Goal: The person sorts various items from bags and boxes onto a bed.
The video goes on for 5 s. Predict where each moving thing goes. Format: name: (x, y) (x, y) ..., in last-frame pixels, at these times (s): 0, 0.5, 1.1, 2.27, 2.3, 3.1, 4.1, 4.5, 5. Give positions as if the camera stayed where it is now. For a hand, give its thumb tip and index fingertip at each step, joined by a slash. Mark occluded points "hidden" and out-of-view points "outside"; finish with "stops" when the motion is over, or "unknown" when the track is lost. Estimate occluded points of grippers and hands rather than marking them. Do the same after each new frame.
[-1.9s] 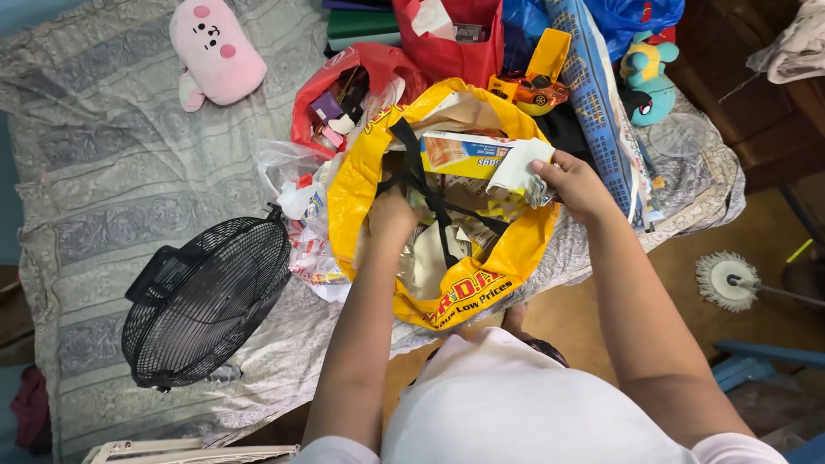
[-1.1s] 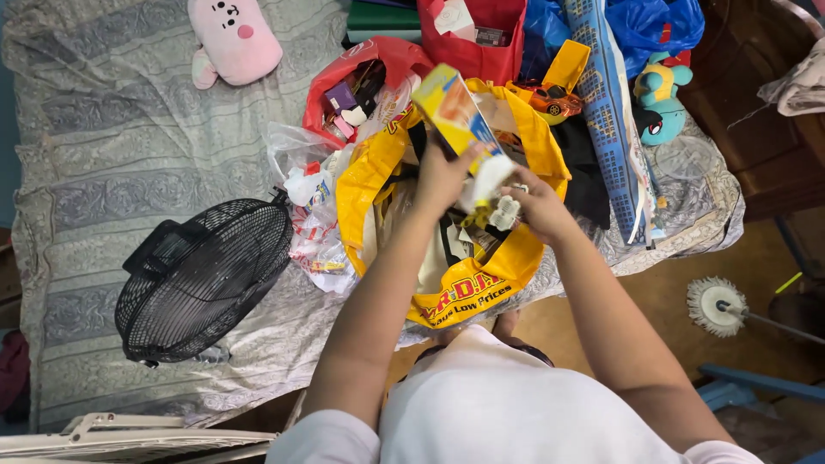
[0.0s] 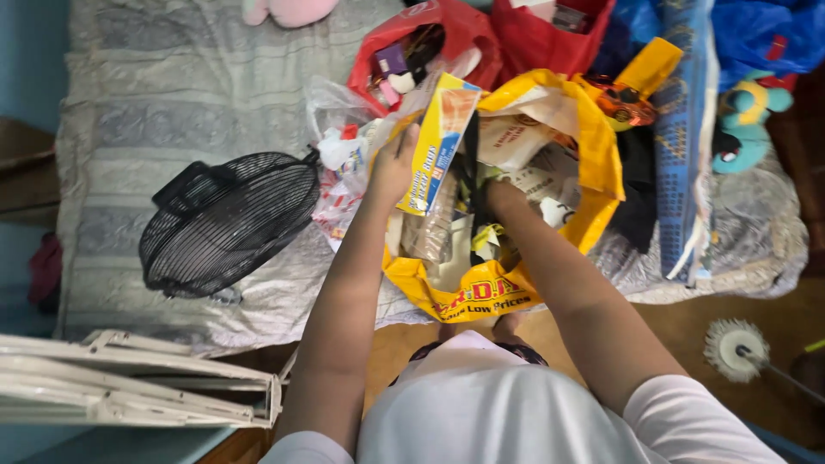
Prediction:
yellow and blue freezer bag box: (438, 144) (453, 164) (488, 169) (623, 105) (612, 106) (581, 111) stops
yellow shopping bag: (496, 200) (496, 200) (496, 200) (496, 200) (496, 200) (486, 196) (469, 204) stops
crumpled paper and wrapper scraps: hidden hidden (583, 174) (623, 156) (615, 154) hidden hidden hidden hidden
left hand: (414, 128)/(417, 127) (440, 143)/(442, 138) (487, 146)/(490, 141) (511, 126)/(510, 148) (506, 132)/(504, 154) (486, 100)/(484, 112) (464, 172)/(478, 138) (447, 160)/(464, 137) (445, 161)/(461, 132)
right hand: (481, 197)/(483, 191) (495, 204)/(501, 198) (598, 153)/(599, 162) (624, 117)/(640, 114) (611, 118)/(629, 114) (500, 190)/(504, 165) (497, 235)/(484, 224) (469, 186)/(463, 166) (511, 162)/(528, 173)

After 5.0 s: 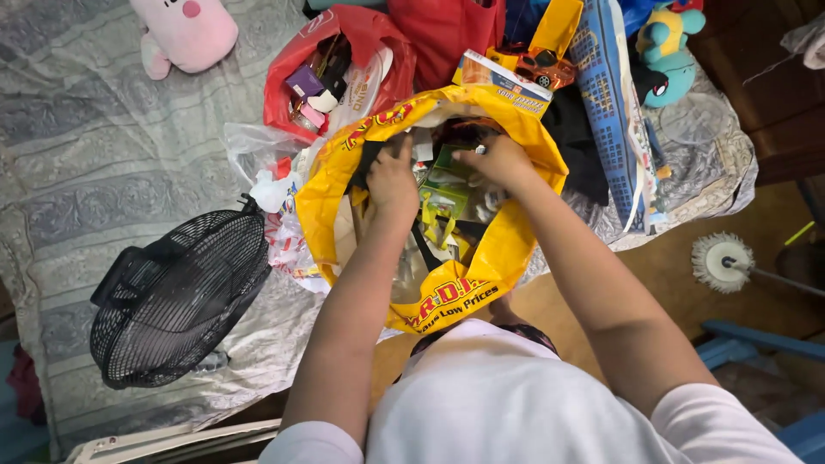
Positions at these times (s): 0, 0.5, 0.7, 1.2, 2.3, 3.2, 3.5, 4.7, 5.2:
yellow shopping bag: (432, 209) (432, 211) (432, 211) (432, 211) (464, 213) (462, 207) (467, 213) (467, 208) (469, 217)
crumpled paper and wrapper scraps: hidden (389, 152) (299, 159) (321, 182) stops
white plastic bag with red print: (275, 206) (275, 195) (298, 203) (303, 216) (308, 230) stops
left hand: (395, 170)/(403, 137) (310, 206)/(304, 189) (316, 237)/(312, 221) (283, 277)/(295, 258) (454, 135)/(454, 103) (444, 142)/(454, 103) (447, 148)/(462, 113) (444, 154)/(469, 114) (463, 143)/(479, 122)
right hand: (460, 157)/(480, 162) (363, 94)/(372, 107) (281, 73)/(285, 86) (309, 247)/(310, 242) (514, 148)/(525, 122) (481, 153)/(485, 142) (501, 202)/(503, 192) (496, 193)/(489, 165) (503, 205)/(473, 198)

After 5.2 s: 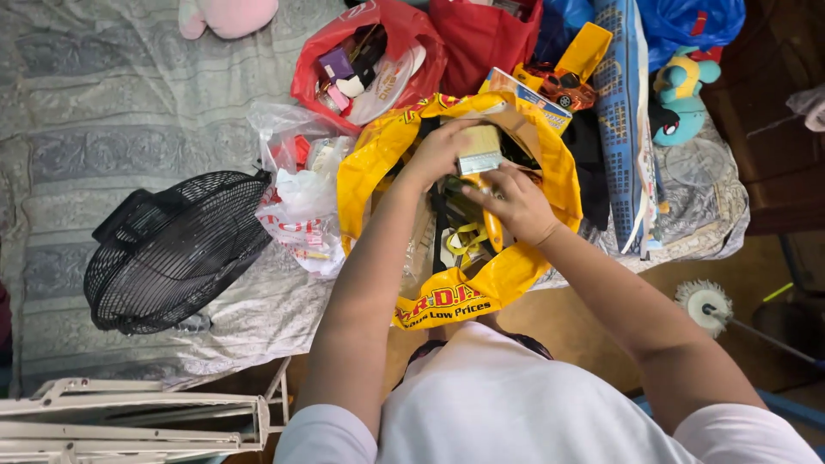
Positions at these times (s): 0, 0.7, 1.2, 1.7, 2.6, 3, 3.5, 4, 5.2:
paintbrush with orange handle: (485, 180) (659, 106) (538, 102) (544, 82) stops
white piece of paper: hidden (510, 177) (502, 199) (485, 168) (289, 133) (315, 191) (298, 198) (280, 231) hidden
left hand: (463, 141)/(481, 125) (501, 181)/(499, 167) (493, 185)/(492, 154) (464, 167)/(471, 151) (290, 165)/(303, 142) (353, 207)/(333, 194) (341, 218)/(322, 217) (298, 261)/(306, 248) (631, 234)/(659, 205)
right hand: (492, 204)/(464, 193) (667, 94)/(649, 91) (551, 145)/(539, 119) (570, 135)/(554, 137) (507, 170)/(501, 166) (497, 195)/(488, 179) (465, 154)/(468, 145) (313, 233)/(309, 233) (679, 226)/(677, 210)

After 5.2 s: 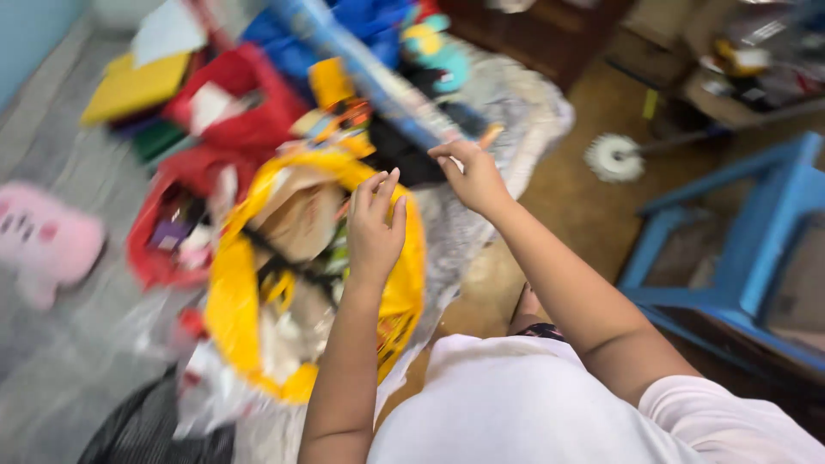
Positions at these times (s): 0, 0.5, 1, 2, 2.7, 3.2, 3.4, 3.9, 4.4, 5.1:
left hand: (402, 200)/(395, 170) (665, 88)/(675, 61) outside outside outside outside outside outside outside outside
right hand: (444, 161)/(435, 152) (711, 86)/(702, 79) (824, 14)/(818, 9) outside outside outside outside outside outside outside

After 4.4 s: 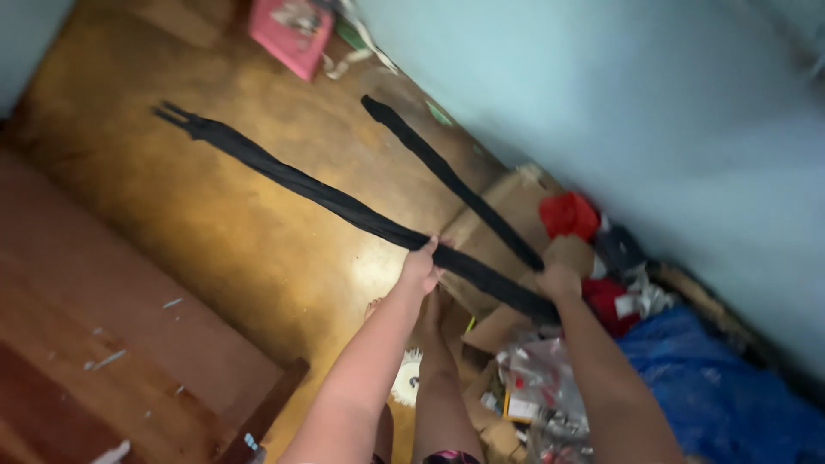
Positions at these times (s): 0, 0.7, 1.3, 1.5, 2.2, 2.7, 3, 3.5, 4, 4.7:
long black fabric sleeve with rods: (367, 219) (87, 193) outside outside outside outside outside outside stops
long black fabric sleeve with rods: (458, 188) (95, 152) outside outside outside outside outside outside stops
left hand: (433, 239)/(438, 238) (77, 226)/(148, 200) outside outside outside outside outside outside outside (560, 368)/(559, 355)
right hand: (531, 270)/(548, 247) (267, 325)/(261, 257) outside outside outside outside outside outside outside outside

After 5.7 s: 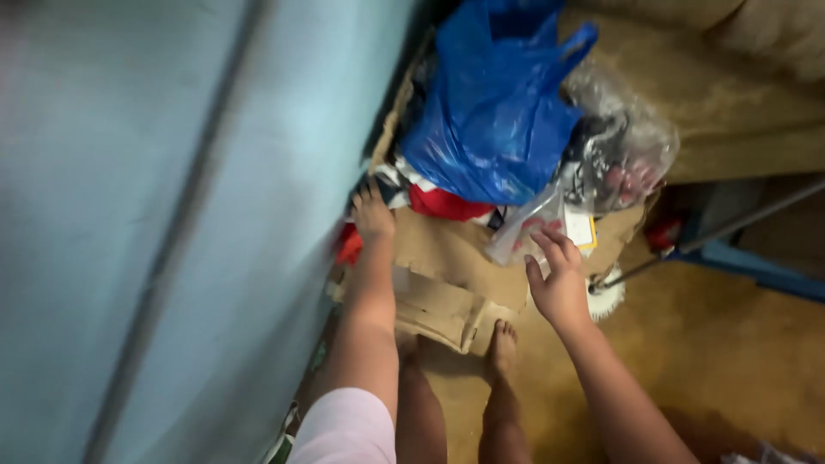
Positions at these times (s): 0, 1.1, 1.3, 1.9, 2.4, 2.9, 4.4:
small dark box with colorful cube picture: (376, 191) outside outside outside outside outside hidden
left hand: (389, 208)/(370, 178) outside outside outside outside outside outside
right hand: (528, 263)/(534, 236) outside outside outside outside outside outside

